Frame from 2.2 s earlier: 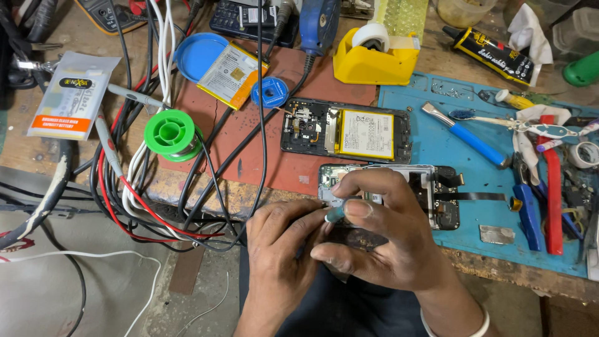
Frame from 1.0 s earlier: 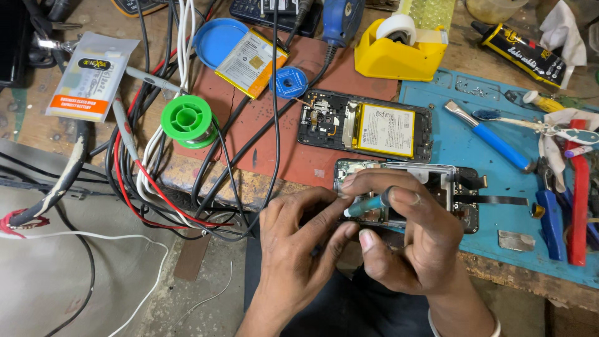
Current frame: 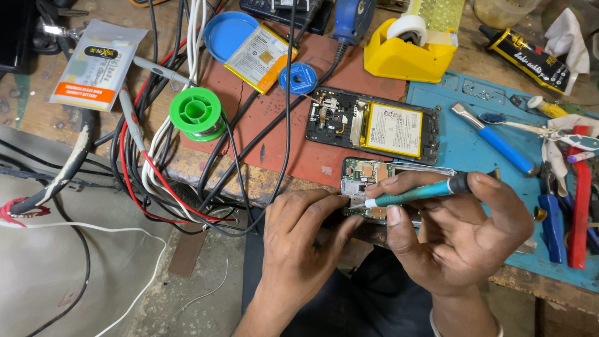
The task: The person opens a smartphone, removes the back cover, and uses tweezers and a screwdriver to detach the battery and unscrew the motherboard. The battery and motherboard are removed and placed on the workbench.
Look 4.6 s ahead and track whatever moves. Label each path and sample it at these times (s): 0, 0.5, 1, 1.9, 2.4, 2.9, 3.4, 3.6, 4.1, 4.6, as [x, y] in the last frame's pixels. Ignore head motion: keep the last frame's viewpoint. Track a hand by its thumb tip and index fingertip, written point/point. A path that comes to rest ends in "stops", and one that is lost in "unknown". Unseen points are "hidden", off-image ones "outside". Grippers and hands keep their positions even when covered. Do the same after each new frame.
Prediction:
teal precision screwdriver: [417, 194] [503, 177] [480, 162] [483, 167] [486, 169] [410, 133] [390, 132] [380, 118] [387, 128] [395, 126]
left hand: [356, 223]/[342, 199] [358, 159]/[356, 143] [352, 144]/[360, 113] [383, 181]/[380, 149] [359, 135]/[358, 110] [333, 121]/[329, 100] [340, 129]/[339, 110] [344, 152]/[352, 114] [361, 164]/[365, 137] [370, 166]/[363, 135]
right hand: [395, 207]/[476, 168] [452, 195]/[556, 192] [455, 180]/[541, 173] [453, 185]/[547, 178] [452, 187]/[553, 187] [396, 155]/[466, 117] [370, 150]/[430, 106] [361, 135]/[410, 95] [380, 145]/[429, 102] [380, 137]/[437, 97]

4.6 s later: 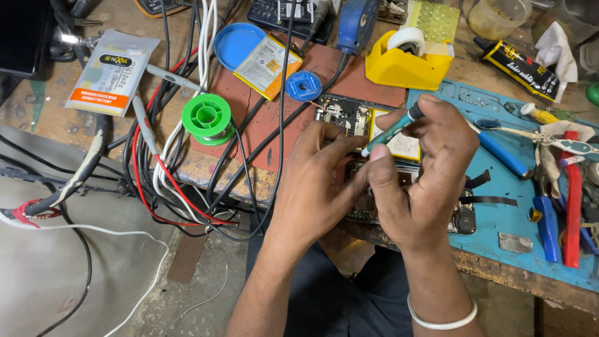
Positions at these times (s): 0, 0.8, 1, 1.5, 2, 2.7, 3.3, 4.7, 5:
teal precision screwdriver: [391, 131] [388, 132] [383, 133] [390, 135] [417, 134] [491, 153] [473, 198] [468, 198] [492, 209]
silver and black phone chassis with flex cables: [407, 191] [407, 191] [407, 191] [407, 191] [407, 191] [407, 191] [418, 202] [445, 204] [445, 204]
green and copper phone motherboard: [364, 196] [364, 196] [364, 196] [364, 196] [364, 196] [364, 196] [364, 196] [398, 205] [403, 213]
left hand: [368, 170]/[361, 140] [361, 174]/[359, 146] [351, 164]/[348, 151] [359, 164]/[357, 150] [371, 172]/[353, 144] [358, 145]/[353, 111] [381, 241]/[376, 157] [400, 253]/[407, 157] [398, 258]/[413, 157]
right hand: [377, 142]/[429, 105] [383, 151]/[430, 113] [360, 151]/[421, 110] [373, 155]/[432, 115] [399, 150]/[476, 125] [462, 185]/[583, 172] [452, 205]/[544, 189] [424, 190]/[497, 142] [438, 193]/[515, 164]

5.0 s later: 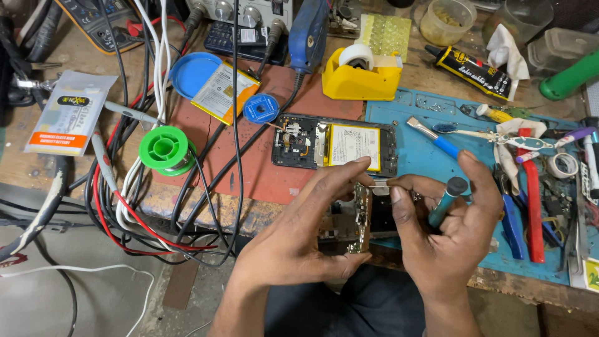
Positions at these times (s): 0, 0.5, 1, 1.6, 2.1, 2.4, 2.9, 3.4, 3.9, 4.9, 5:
teal precision screwdriver: [445, 205] [471, 203] [469, 212] [478, 214] [560, 229] [537, 266] [524, 251] [529, 231] [489, 227] [541, 255] [534, 239]
silver and black phone chassis with flex cables: [383, 212] [383, 212] [383, 212] [383, 212] [372, 203] [379, 201] [377, 202] [376, 203] [381, 202] [365, 206] [364, 206]
green and copper phone motherboard: [360, 218] [341, 215] [322, 150] [350, 140] [343, 138] stops
left hand: [361, 263]/[360, 164] [359, 253]/[349, 162] [342, 165]/[312, 120] [375, 160]/[350, 108] [365, 235]/[347, 205] [360, 234]/[347, 219] [341, 202]/[334, 180] [351, 238]/[333, 208] [355, 239]/[350, 232] [388, 217]/[367, 173] [383, 214]/[363, 167]
right hand: [396, 194]/[458, 160] [423, 188]/[491, 170] [424, 191]/[476, 173] [425, 185]/[483, 174] [510, 211]/[545, 203] [500, 230]/[504, 232] [488, 224]/[490, 226] [477, 214]/[514, 188] [446, 224]/[475, 187] [525, 255]/[579, 237] [519, 245]/[598, 238]

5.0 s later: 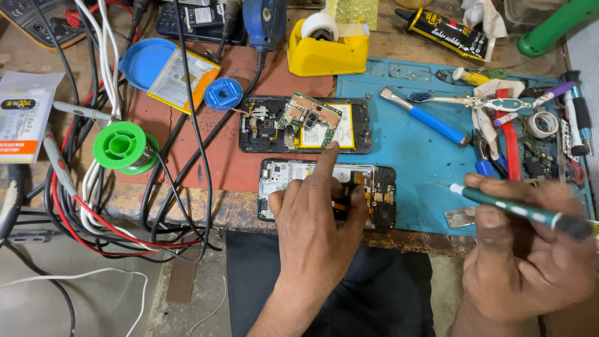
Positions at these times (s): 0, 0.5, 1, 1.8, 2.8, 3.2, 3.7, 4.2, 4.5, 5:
teal precision screwdriver: [513, 207] [465, 172] [436, 150] [420, 131] [422, 134] [416, 137] [437, 137] [453, 138] [448, 143] [478, 146]
left hand: [357, 195]/[331, 147] [356, 197]/[349, 158] [363, 199]/[353, 170] [361, 191]/[371, 157] [361, 196]/[356, 167] [364, 199]/[356, 169] [365, 197]/[357, 170] [369, 195]/[367, 165] [369, 191]/[369, 158] [392, 182]/[319, 130]
right hand: [498, 215]/[577, 201] [453, 182]/[526, 176] [426, 156]/[492, 138] [397, 148]/[463, 109] [402, 151]/[466, 111] [394, 148]/[461, 113] [413, 156]/[483, 131] [422, 167]/[500, 152] [425, 163]/[507, 149] [439, 165]/[530, 155]

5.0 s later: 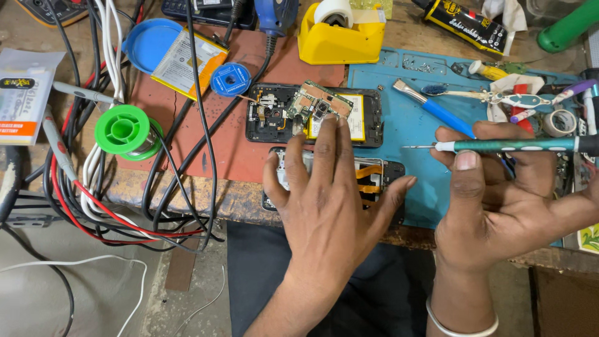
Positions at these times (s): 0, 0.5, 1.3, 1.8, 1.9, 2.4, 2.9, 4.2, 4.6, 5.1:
teal precision screwdriver: [505, 146] [504, 149] [479, 170] [465, 178] [468, 175] [472, 177] [477, 171] [477, 175] [504, 170] [368, 109]
left hand: [409, 181]/[334, 123] [352, 165]/[273, 125] [379, 220]/[334, 150] [380, 222]/[335, 150] [378, 221]/[333, 150] [379, 223]/[333, 150] [377, 223]/[332, 151] [378, 222]/[333, 152] [377, 223]/[330, 153] [360, 203]/[305, 131]
right hand: [459, 165]/[565, 159] [456, 173]/[556, 162] [450, 188]/[536, 175] [439, 190]/[524, 173] [445, 185]/[530, 168] [445, 183]/[537, 162] [450, 188]/[526, 173] [446, 188]/[538, 166] [475, 186]/[586, 175] [359, 116]/[424, 107]

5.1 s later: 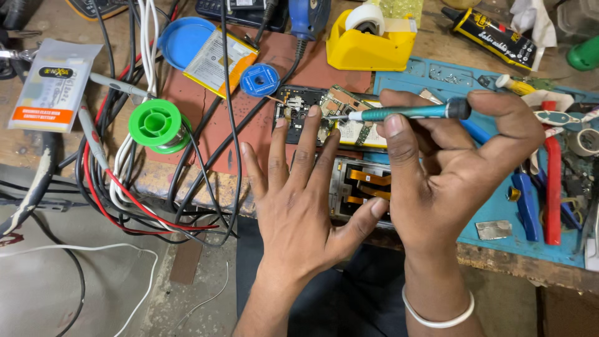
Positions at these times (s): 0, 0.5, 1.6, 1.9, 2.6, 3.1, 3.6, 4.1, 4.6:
teal precision screwdriver: [401, 112] [444, 134] [496, 241] [489, 230] [496, 227] [492, 227] [497, 227] [498, 222] [521, 227]
silver and black phone chassis with flex cables: [356, 189] [356, 189] [363, 187] [364, 186] [362, 190] [361, 189] [362, 187] [366, 186] [378, 190]
left hand: [383, 206]/[331, 132] [370, 179]/[307, 121] [391, 227]/[346, 139] [395, 228]/[342, 138] [395, 232]/[344, 139] [397, 233]/[349, 141] [396, 227]/[348, 142] [399, 225]/[347, 141] [404, 226]/[359, 152]
right hand: [390, 119]/[459, 113] [432, 154]/[508, 136] [479, 246]/[568, 221] [468, 229]/[565, 210] [457, 243]/[563, 217] [467, 237]/[563, 212] [474, 232]/[571, 212] [475, 232]/[571, 216] [483, 239]/outside

